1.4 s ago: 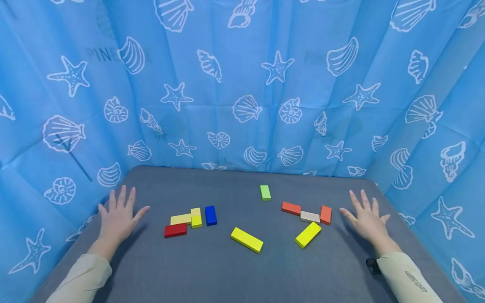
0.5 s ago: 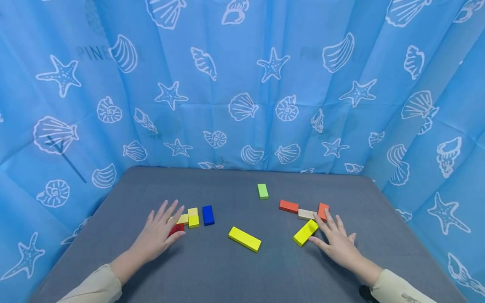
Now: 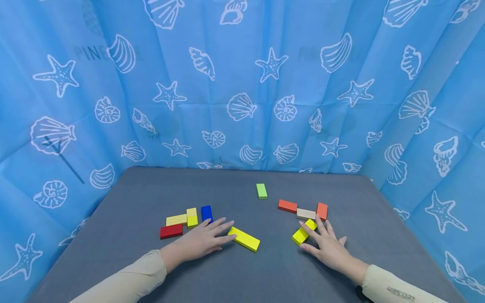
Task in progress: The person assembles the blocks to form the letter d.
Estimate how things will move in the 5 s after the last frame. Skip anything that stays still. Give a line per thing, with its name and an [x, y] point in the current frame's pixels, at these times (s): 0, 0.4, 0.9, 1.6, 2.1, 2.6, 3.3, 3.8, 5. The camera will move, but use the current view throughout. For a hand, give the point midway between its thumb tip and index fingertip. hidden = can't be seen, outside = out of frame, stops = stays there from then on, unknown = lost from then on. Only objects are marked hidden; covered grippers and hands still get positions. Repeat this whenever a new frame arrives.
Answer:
long yellow block: [304, 231] [304, 231] [304, 230] [304, 230] [290, 237] [277, 261] [270, 275] [268, 279] [268, 279]
left hand: [234, 244] [247, 244] [248, 239] stops
right hand: [304, 235] [302, 235] [300, 237] [300, 238] [289, 246] [279, 272] [277, 286] [275, 292] [278, 292]

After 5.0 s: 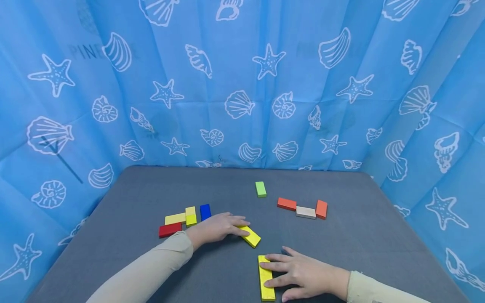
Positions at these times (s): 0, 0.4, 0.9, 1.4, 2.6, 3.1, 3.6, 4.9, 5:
long yellow block: [248, 234] [248, 232] [248, 231] [253, 231] [262, 237] stops
left hand: [247, 234] [253, 234] [260, 238] [262, 236] [257, 243] unknown

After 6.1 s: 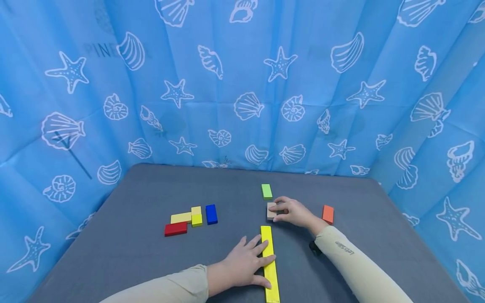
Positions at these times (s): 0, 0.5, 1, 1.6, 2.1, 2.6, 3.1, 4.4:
right hand: [276, 216] [272, 213] [268, 214] [268, 217] [269, 214] [276, 194] [270, 193] [268, 198]

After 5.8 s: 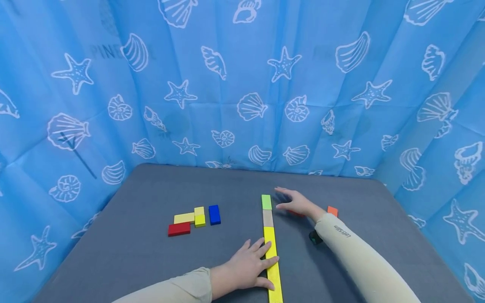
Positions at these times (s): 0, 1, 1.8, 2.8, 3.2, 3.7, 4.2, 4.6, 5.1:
orange block: [333, 212] [333, 212] [333, 212] [321, 219] [314, 221] [308, 220] [301, 224] [297, 220] [261, 211]
left hand: [283, 275] [271, 235] [309, 216] [319, 229] [318, 232] [312, 227] [303, 228] [297, 221] [263, 213]
right hand: [280, 197] [302, 230] [274, 280] stops

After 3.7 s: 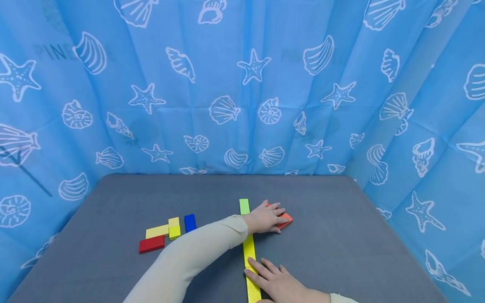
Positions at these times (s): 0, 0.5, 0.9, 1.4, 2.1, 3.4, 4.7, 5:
orange block: [285, 221] [279, 226] [274, 223] [237, 216] [231, 227] [231, 231] stops
left hand: [290, 228] [281, 229] [275, 223] [240, 219] [234, 232] [235, 236] [277, 216] [277, 214]

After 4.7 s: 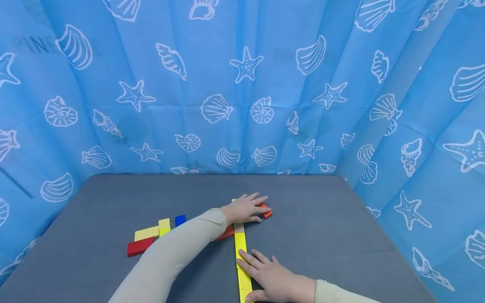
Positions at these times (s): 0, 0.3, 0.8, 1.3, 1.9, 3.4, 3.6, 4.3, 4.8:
orange block: [264, 210] [265, 211] [257, 207] [235, 211] [209, 222] [201, 245] stops
left hand: [270, 216] [270, 214] [260, 210] [237, 214] [215, 226] [212, 251] [214, 246] [221, 235] [216, 239]

